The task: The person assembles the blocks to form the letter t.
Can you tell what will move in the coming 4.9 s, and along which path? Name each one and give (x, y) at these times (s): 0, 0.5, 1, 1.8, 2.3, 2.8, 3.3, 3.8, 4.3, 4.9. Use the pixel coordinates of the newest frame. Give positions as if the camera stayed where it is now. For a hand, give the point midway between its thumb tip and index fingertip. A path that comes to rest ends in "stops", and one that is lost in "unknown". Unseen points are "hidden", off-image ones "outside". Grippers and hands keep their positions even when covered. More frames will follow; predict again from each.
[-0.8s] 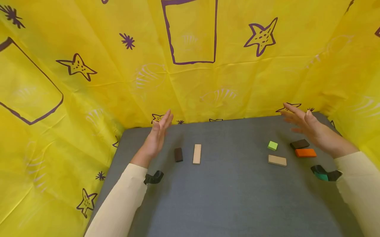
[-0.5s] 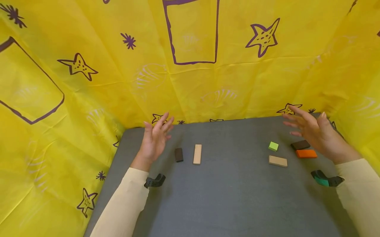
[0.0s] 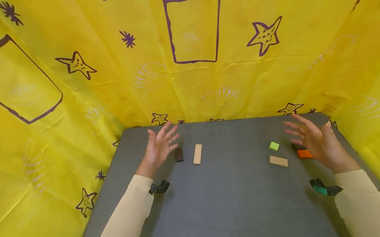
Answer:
left hand: (159, 125) (169, 135) (181, 140) (198, 154) (197, 155) (195, 156) (195, 156) (196, 157) (197, 159) (199, 161)
right hand: (309, 119) (307, 129) (298, 142) (280, 158) (279, 161) stops

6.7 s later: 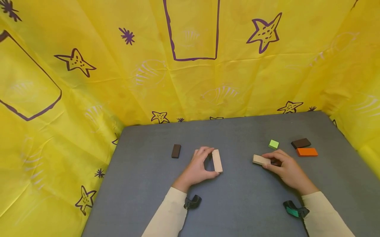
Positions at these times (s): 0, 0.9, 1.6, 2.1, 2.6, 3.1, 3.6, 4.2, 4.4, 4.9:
light wooden block: (262, 161) (241, 152) (232, 145) (230, 144) stops
right hand: (262, 162) (241, 153) (231, 146) stops

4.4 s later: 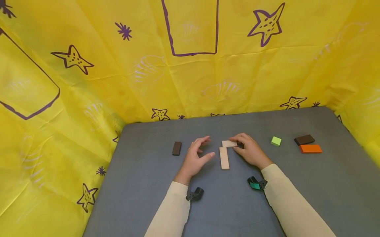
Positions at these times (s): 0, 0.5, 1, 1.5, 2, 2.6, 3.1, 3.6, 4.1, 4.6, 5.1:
dark brown block: (177, 148) (177, 148) (177, 148) (177, 148) (179, 147) (179, 147) (180, 145) (189, 144) (197, 146) (203, 146) (209, 143)
left hand: (210, 146) (188, 136) (164, 133) (165, 137) (177, 144) (176, 147) (177, 146) (187, 146) (195, 147) (201, 146) (207, 144)

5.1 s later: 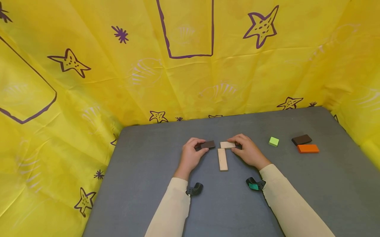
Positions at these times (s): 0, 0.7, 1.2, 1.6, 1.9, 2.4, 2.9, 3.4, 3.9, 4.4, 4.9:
dark brown block: (207, 145) (213, 145) (213, 145) (213, 145) (214, 145) (214, 145) (213, 145) (215, 147) hidden hidden hidden
left hand: (205, 145) (210, 145) (210, 146) (209, 146) (209, 146) (209, 146) (210, 146) (217, 149) (223, 154) stops

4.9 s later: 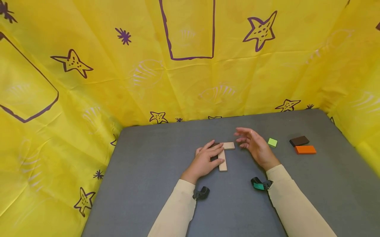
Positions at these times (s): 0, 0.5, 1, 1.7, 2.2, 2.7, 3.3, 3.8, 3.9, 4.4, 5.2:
right hand: (242, 131) (254, 127) (271, 126) (301, 125) (320, 127) (315, 133) (301, 139) (297, 141) (297, 141) (298, 142) (301, 138)

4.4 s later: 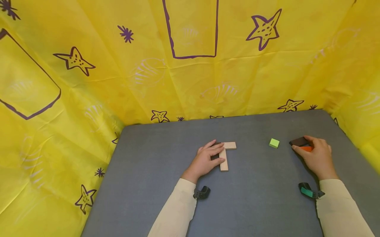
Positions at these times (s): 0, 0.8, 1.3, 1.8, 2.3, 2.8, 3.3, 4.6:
dark brown block: (299, 142) (301, 138) (297, 137) (286, 135) (269, 137) (257, 136) (245, 132) (225, 135)
right hand: (301, 142) (304, 139) (300, 137) (288, 136) (271, 138) (257, 137) (245, 133) (229, 134)

